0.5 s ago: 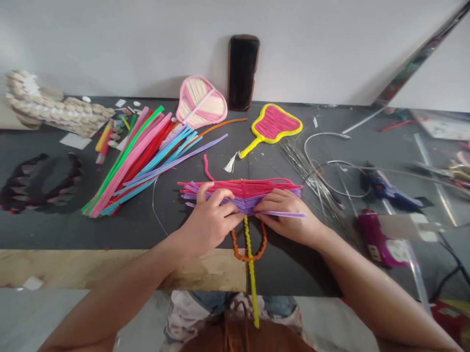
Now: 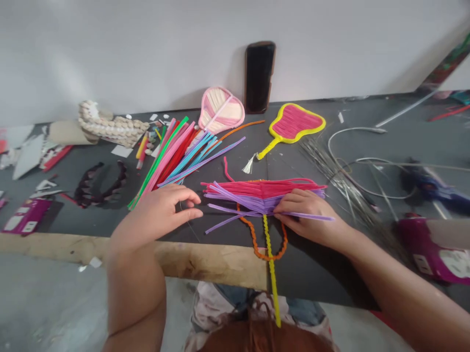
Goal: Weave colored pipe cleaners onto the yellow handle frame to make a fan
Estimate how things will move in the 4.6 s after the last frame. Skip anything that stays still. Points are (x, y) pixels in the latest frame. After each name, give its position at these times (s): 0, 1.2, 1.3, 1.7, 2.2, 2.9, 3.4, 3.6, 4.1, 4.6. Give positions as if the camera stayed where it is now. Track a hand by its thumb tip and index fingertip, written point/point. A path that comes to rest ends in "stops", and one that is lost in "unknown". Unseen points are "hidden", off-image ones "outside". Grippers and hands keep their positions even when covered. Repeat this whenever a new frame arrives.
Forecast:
purple pipe cleaner: (263, 213) (266, 212) (267, 212) (267, 208) (269, 211) (266, 208) (266, 207) stops
left hand: (204, 208)/(198, 204) (250, 215)/(256, 211) (252, 212)/(255, 211) (265, 204)/(263, 204) (255, 208)/(262, 211) (265, 208)/(259, 208) (266, 207)/(261, 207) (265, 205)/(262, 205) (263, 203)/(262, 204) (264, 203)/(264, 207)
right hand: (277, 212)/(274, 217) (273, 211)/(274, 212) (273, 211)/(274, 212) (271, 210)/(272, 211) (274, 209)/(276, 210) (275, 208)/(273, 209) (271, 209)/(267, 210) (270, 209)/(268, 209) (268, 208)/(266, 211) (270, 206)/(262, 202)

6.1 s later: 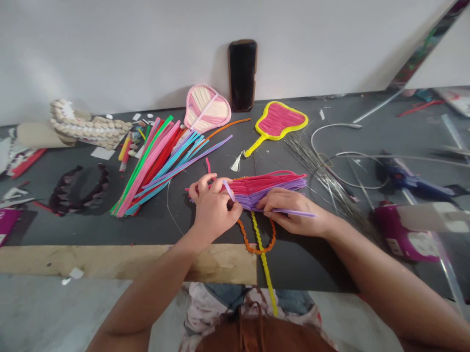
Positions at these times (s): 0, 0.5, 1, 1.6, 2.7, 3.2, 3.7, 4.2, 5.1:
purple pipe cleaner: (252, 209) (252, 213) (259, 215) (253, 207) (251, 206) (252, 203) (251, 199) (250, 201) hidden
left hand: (233, 201)/(230, 209) (232, 197)/(230, 201) (247, 221)/(245, 213) (249, 205)/(248, 208) (247, 206)/(248, 208) (245, 202)/(248, 207) (246, 203)/(246, 206) (242, 202)/(245, 205) (242, 209)/(248, 207)
right hand: (268, 211)/(267, 219) (269, 219)/(269, 230) (268, 217)/(267, 225) (257, 206)/(255, 206) (255, 205)/(255, 207) (285, 187)/(274, 187) (261, 201)/(254, 205) (263, 201)/(259, 208) (263, 206)/(259, 208)

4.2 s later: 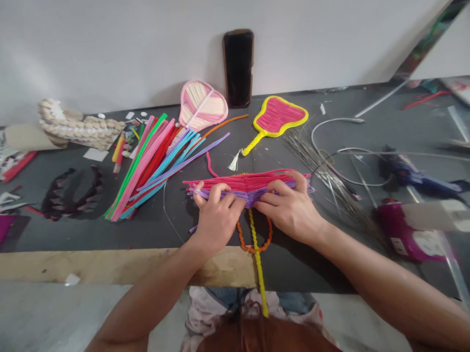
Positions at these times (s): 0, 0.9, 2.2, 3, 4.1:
left hand: (241, 203)/(244, 206) (240, 210)/(247, 209) (256, 240)/(252, 205) (255, 241)/(253, 203) (256, 230)/(245, 192)
right hand: (262, 202)/(258, 209) (262, 207)/(258, 208) (272, 207)/(261, 210) (248, 229)/(246, 195) (254, 225)/(250, 194)

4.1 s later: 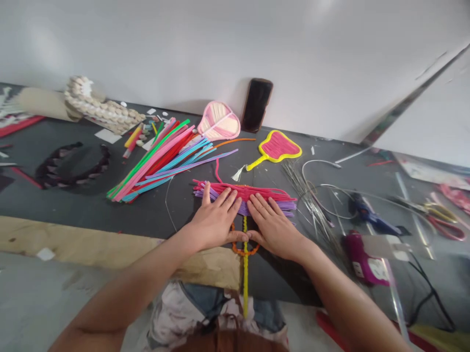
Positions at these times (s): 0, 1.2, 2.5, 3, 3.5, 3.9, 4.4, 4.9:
unfinished red and purple fan with orange frame and yellow handle: (245, 208) (246, 219) stops
purple pipe cleaner: (189, 167) (189, 167) (189, 167) (195, 162) (247, 174) (269, 203) (313, 220) (319, 223)
left hand: (248, 235)/(243, 201) (252, 232)/(244, 201) (172, 189)/(174, 179) (181, 167)/(180, 169) (234, 176)/(230, 177) (254, 206)/(261, 202) (239, 223)/(243, 226) (240, 223)/(245, 226)
right hand: (246, 232)/(246, 203) (254, 218)/(247, 203) (296, 206)/(286, 202) (294, 204)/(283, 201) (299, 207)/(291, 198) (292, 209)/(278, 204) (298, 214)/(290, 216) (297, 223)/(294, 229)

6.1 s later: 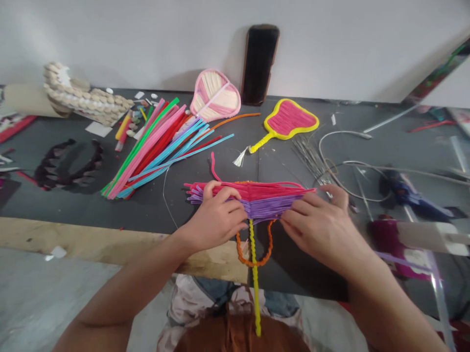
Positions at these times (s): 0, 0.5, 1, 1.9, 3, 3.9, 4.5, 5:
unfinished red and purple fan with orange frame and yellow handle: (250, 211) (250, 211) (253, 209) (245, 195) (262, 179) (263, 202) (266, 211) (253, 193)
purple pipe cleaner: (330, 235) (317, 240) (300, 217) (341, 183) stops
left hand: (248, 221)/(243, 220) (249, 225)/(243, 221) (250, 221)/(248, 217) (241, 205)/(248, 205) (264, 178)/(245, 169) (250, 193)/(252, 186) (250, 216)/(259, 197) (243, 198)/(244, 175)
right hand: (285, 216)/(291, 226) (272, 219)/(274, 229) (281, 214)/(278, 222) (369, 164)/(362, 150) (295, 198)/(278, 187) (297, 202)/(285, 193) (305, 183)/(278, 195) (294, 187)/(278, 187)

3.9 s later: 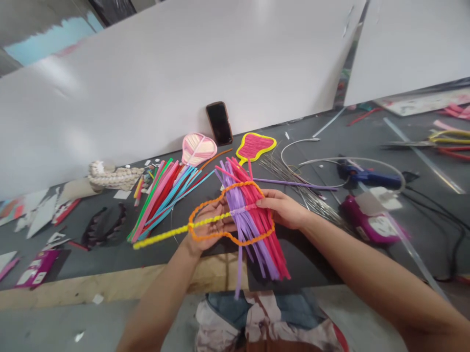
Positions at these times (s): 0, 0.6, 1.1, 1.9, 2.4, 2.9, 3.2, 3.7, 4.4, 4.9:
unfinished red and purple fan with orange frame and yellow handle: (236, 212) (241, 218) (232, 208) (231, 207) (233, 205) (216, 201) (217, 203) (219, 205) (220, 205) (220, 201)
finished pink fan with yellow rim and tassel: (255, 148) (255, 148) (255, 148) (255, 148) (255, 148) (255, 148) (252, 147) (277, 116) (259, 130) (254, 132)
left hand: (226, 208)/(229, 203) (231, 225)/(236, 210) (224, 213)/(224, 197) (224, 212)/(224, 199) (225, 212)/(225, 199) (206, 208)/(207, 195) (208, 209)/(210, 196) (207, 213)/(209, 201) (210, 211)/(211, 199) (211, 209)/(211, 197)
right hand: (254, 204)/(249, 201) (257, 190)/(248, 204) (255, 195)/(250, 198) (255, 195)/(249, 199) (255, 194)/(248, 199) (247, 172)/(240, 171) (228, 165)/(231, 170) (267, 151)/(272, 145) (262, 167)/(262, 160) (261, 169)/(261, 162)

